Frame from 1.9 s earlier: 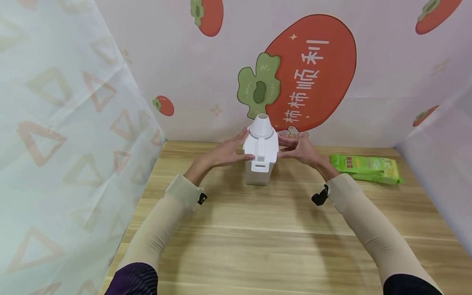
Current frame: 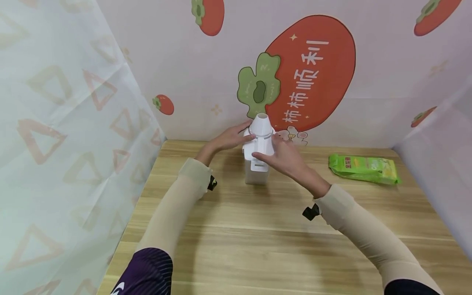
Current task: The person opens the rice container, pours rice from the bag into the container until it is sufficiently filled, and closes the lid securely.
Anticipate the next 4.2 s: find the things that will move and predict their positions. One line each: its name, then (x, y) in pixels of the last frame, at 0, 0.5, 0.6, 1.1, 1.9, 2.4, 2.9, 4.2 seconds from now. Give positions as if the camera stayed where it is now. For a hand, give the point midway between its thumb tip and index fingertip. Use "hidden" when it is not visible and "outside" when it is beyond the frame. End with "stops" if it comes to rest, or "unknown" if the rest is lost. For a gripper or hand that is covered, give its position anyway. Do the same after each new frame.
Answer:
left hand: (254, 127) (255, 129) (254, 130) (249, 133) (247, 132) (252, 134) (247, 138) (248, 139)
right hand: (263, 146) (263, 146) (262, 146) (267, 143) (270, 143) (270, 154) (271, 150) (281, 148)

